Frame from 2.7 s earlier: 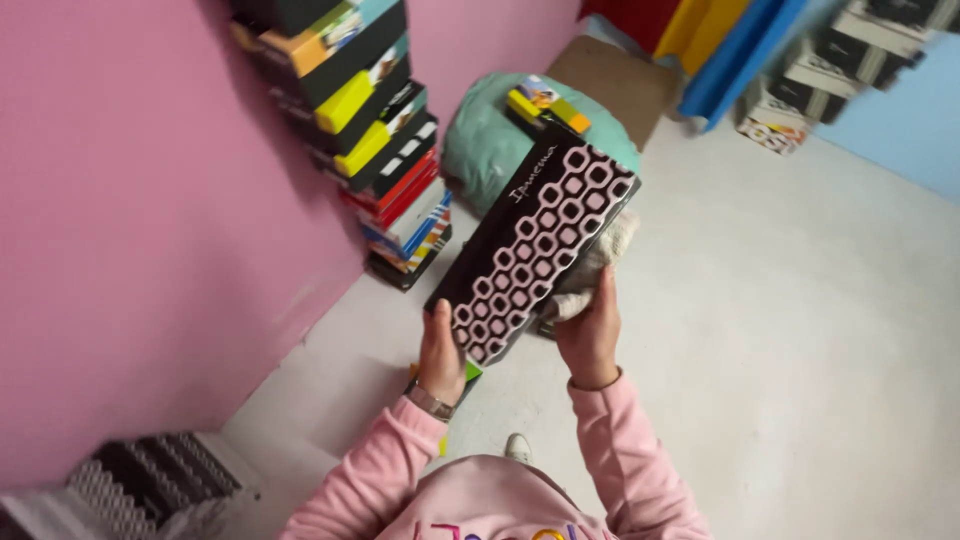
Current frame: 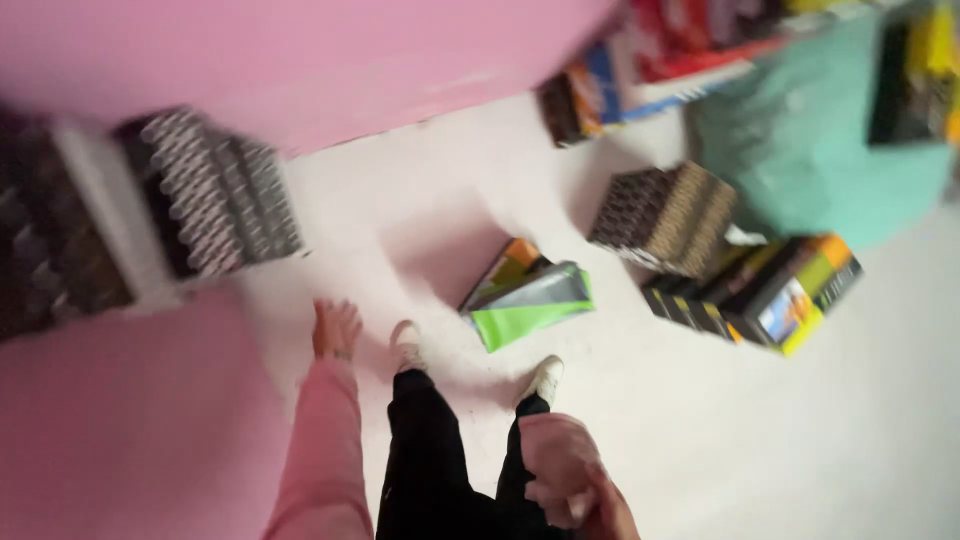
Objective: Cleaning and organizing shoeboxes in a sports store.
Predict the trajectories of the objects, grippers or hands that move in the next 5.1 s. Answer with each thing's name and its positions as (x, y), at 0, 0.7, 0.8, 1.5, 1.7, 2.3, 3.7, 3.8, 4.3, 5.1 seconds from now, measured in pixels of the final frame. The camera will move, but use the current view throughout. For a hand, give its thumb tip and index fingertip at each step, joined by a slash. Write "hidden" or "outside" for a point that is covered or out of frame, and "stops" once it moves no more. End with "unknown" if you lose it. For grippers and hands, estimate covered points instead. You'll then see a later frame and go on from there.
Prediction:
beige cleaning cloth: (558, 465) (680, 525) (682, 484) (684, 298) (680, 292) (693, 300) outside outside outside outside
brown shoebox with tan pattern: (672, 213) (672, 213) (672, 213) (658, 231) (660, 235) (687, 239) outside outside outside outside
brown shoebox with tan pattern: (705, 228) (705, 228) (705, 228) (691, 252) (685, 254) (705, 260) outside outside outside outside
left hand: (314, 301)/(332, 297) (600, 297)/(590, 298) (602, 287)/(591, 287) (627, 239)/(608, 232) (635, 236)/(622, 229) (652, 249)/(639, 242) outside/(932, 513) outside outside outside
right hand: (591, 508)/(564, 500) outside/(679, 522) (706, 502)/(686, 483) (709, 276)/(708, 279) (707, 272)/(697, 271) (722, 288)/(717, 289) outside outside outside outside

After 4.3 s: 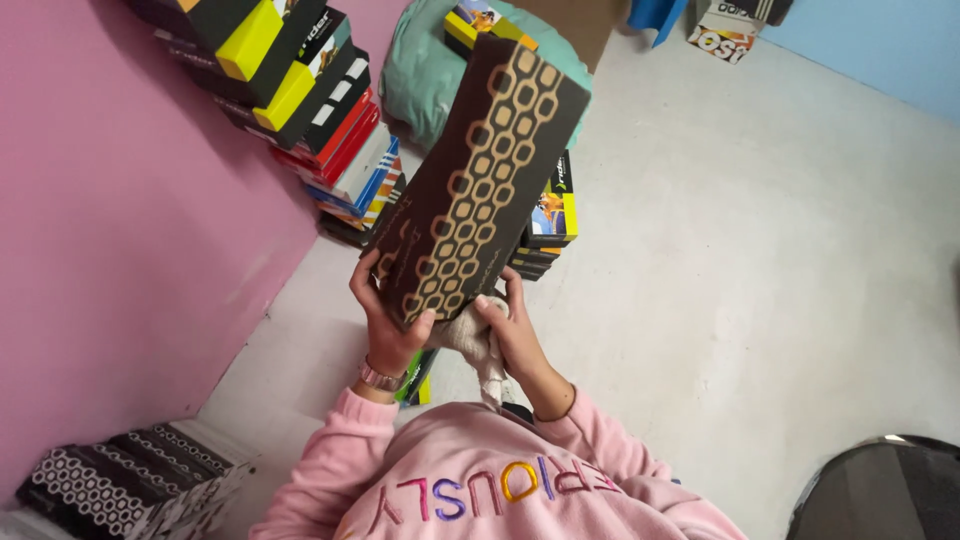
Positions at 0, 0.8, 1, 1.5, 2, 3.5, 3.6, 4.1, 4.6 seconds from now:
beige cleaning cloth: (473, 342) (600, 192) (538, 166) (538, 250) (503, 186) (478, 310) (481, 310) (583, 300) (525, 322)
brown shoebox with tan pattern: (402, 240) (403, 219) (403, 214) (404, 201) (427, 224) (417, 194) (432, 209) (335, 231) (216, 365)
brown shoebox with tan pattern: (487, 183) (458, 202) (460, 192) (457, 206) (457, 263) (517, 171) (539, 168) (612, 203) (508, 248)
left hand: (433, 308)/(373, 251) (396, 266)/(367, 223) (413, 250)/(386, 208) (413, 265)/(374, 212) (430, 304)/(412, 252) (346, 283)/(373, 255) (344, 292)/(367, 258) (372, 344)/(387, 317) (236, 415)/(240, 413)
right hand: (482, 300)/(491, 268) (624, 205)/(647, 161) (511, 224)/(522, 180) (586, 233)/(582, 214) (520, 217)/(516, 194) (476, 260)/(485, 232) (481, 263)/(494, 229) (596, 250)/(612, 232) (525, 276)/(526, 258)

